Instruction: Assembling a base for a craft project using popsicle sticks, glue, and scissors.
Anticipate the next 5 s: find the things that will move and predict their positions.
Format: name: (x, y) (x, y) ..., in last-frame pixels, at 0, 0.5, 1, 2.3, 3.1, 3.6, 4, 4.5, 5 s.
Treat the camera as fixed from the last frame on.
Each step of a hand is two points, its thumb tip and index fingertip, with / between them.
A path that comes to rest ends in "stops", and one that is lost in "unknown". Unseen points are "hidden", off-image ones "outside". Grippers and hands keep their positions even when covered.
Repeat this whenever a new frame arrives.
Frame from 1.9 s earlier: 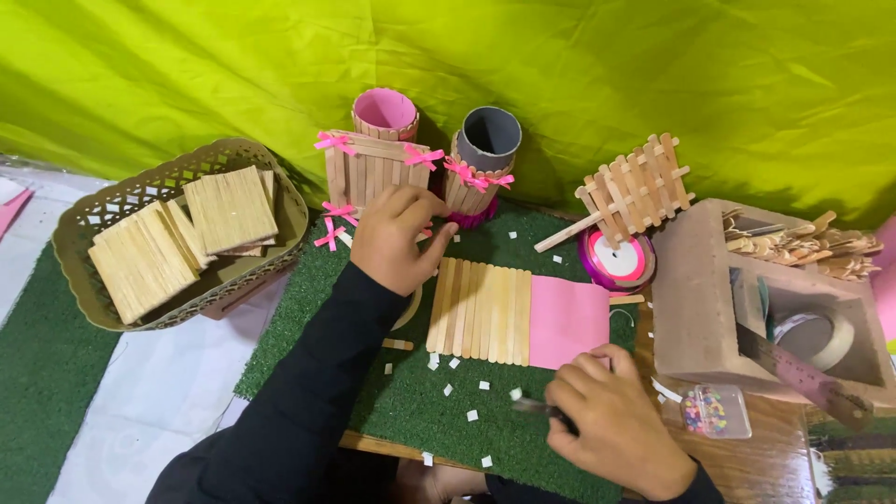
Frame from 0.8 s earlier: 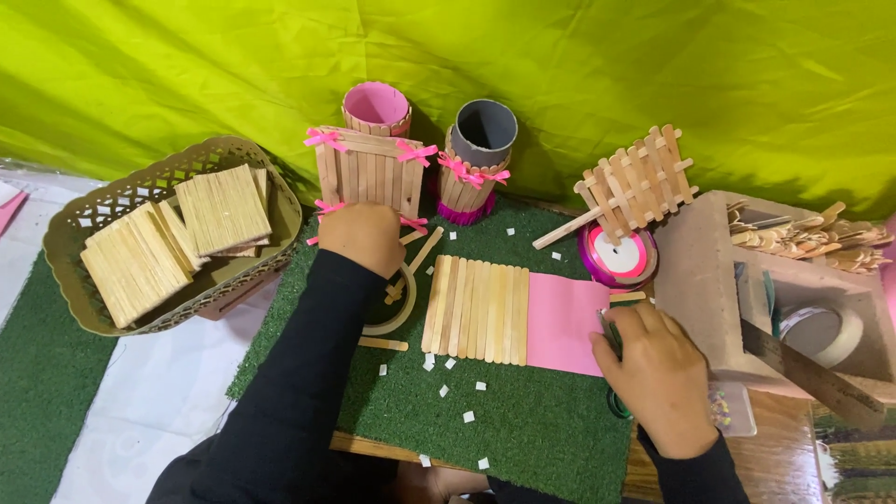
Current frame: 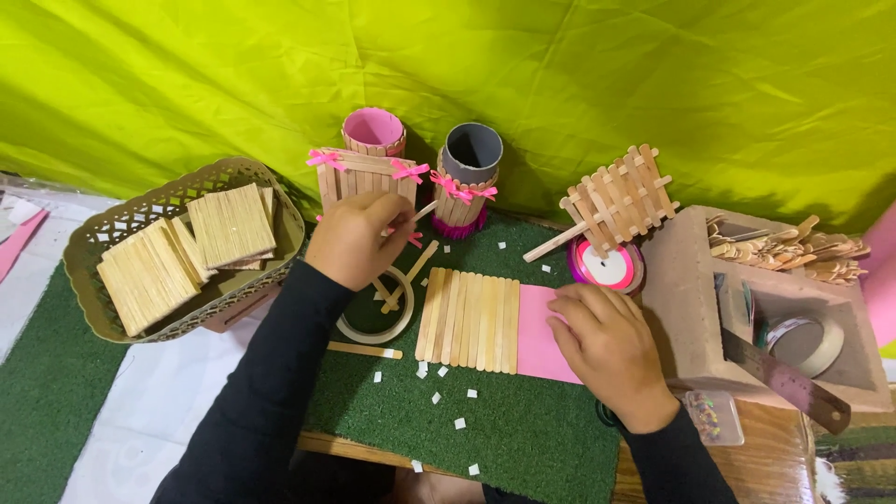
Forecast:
wooden popsicle stick with taped ends: (398, 227) (486, 292) (483, 302) (476, 310) (485, 315) (479, 323) (476, 321) (445, 266) (452, 272)
left hand: (405, 225)/(407, 216) (494, 296)/(506, 271) (481, 307)/(504, 287) (493, 306)/(507, 281) (487, 316)/(506, 292) (487, 324)/(509, 302) (480, 316)/(502, 289) (442, 254)/(438, 245) (452, 265)/(445, 254)
right hand: (553, 317)/(551, 305) (510, 279)/(515, 275) (506, 292)/(513, 278) (500, 286)/(505, 280) (522, 287)/(521, 280) (521, 292)/(523, 296) (527, 298)/(535, 295) (469, 385)/(476, 380) (468, 326)/(473, 319)

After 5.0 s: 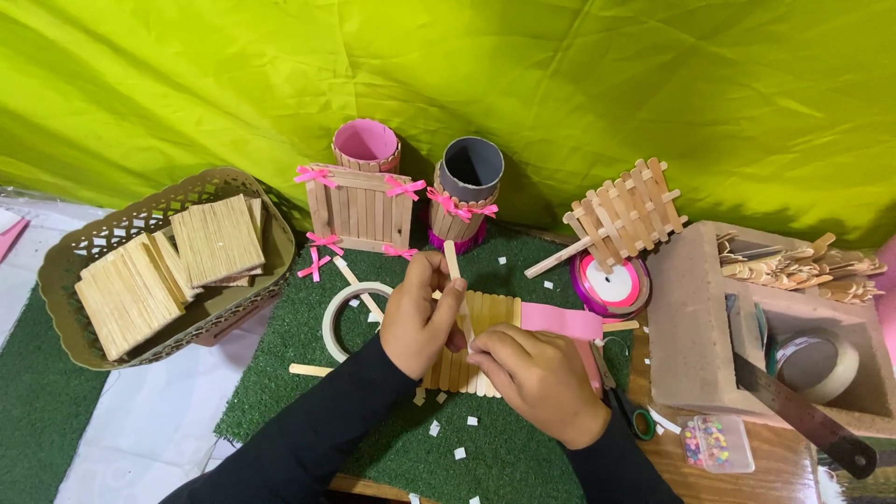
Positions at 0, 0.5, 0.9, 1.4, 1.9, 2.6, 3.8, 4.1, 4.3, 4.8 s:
wooden popsicle stick with taped ends: (459, 297) (457, 297) (458, 299) (466, 302) (469, 311) (449, 287) (547, 340) (530, 350) stops
left hand: (459, 289)/(451, 275) (459, 289)/(453, 275) (458, 290)/(455, 278) (465, 291)/(458, 279) (470, 300)/(465, 287) (443, 273)/(448, 268) (502, 321)/(500, 293) (504, 327)/(507, 318) (505, 330)/(508, 320) (499, 344)/(504, 334)
right hand: (477, 356)/(483, 349) (470, 357)/(479, 351) (469, 356)/(478, 350) (491, 354)/(488, 347) (481, 361)/(480, 355) (458, 458)/(502, 458) (559, 350)/(555, 326) (542, 354)/(537, 334) stops

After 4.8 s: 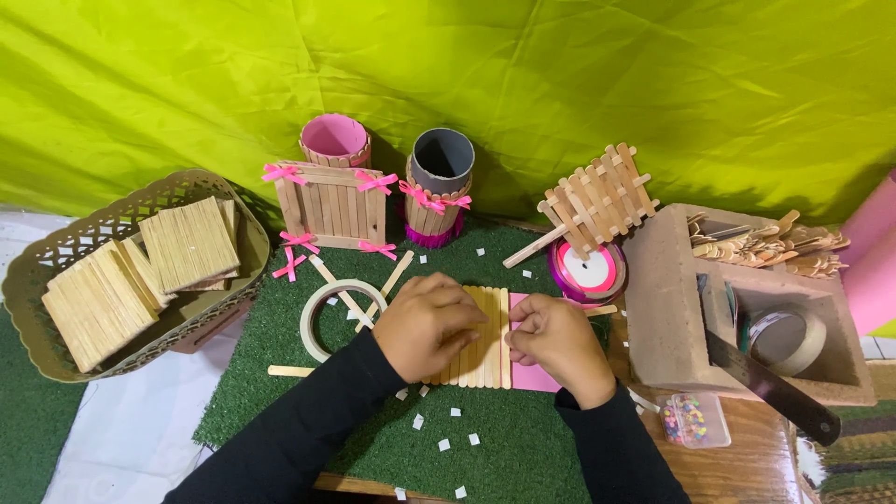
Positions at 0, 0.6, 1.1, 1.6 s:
left hand: (476, 332)/(480, 322) (467, 350)/(467, 335) stops

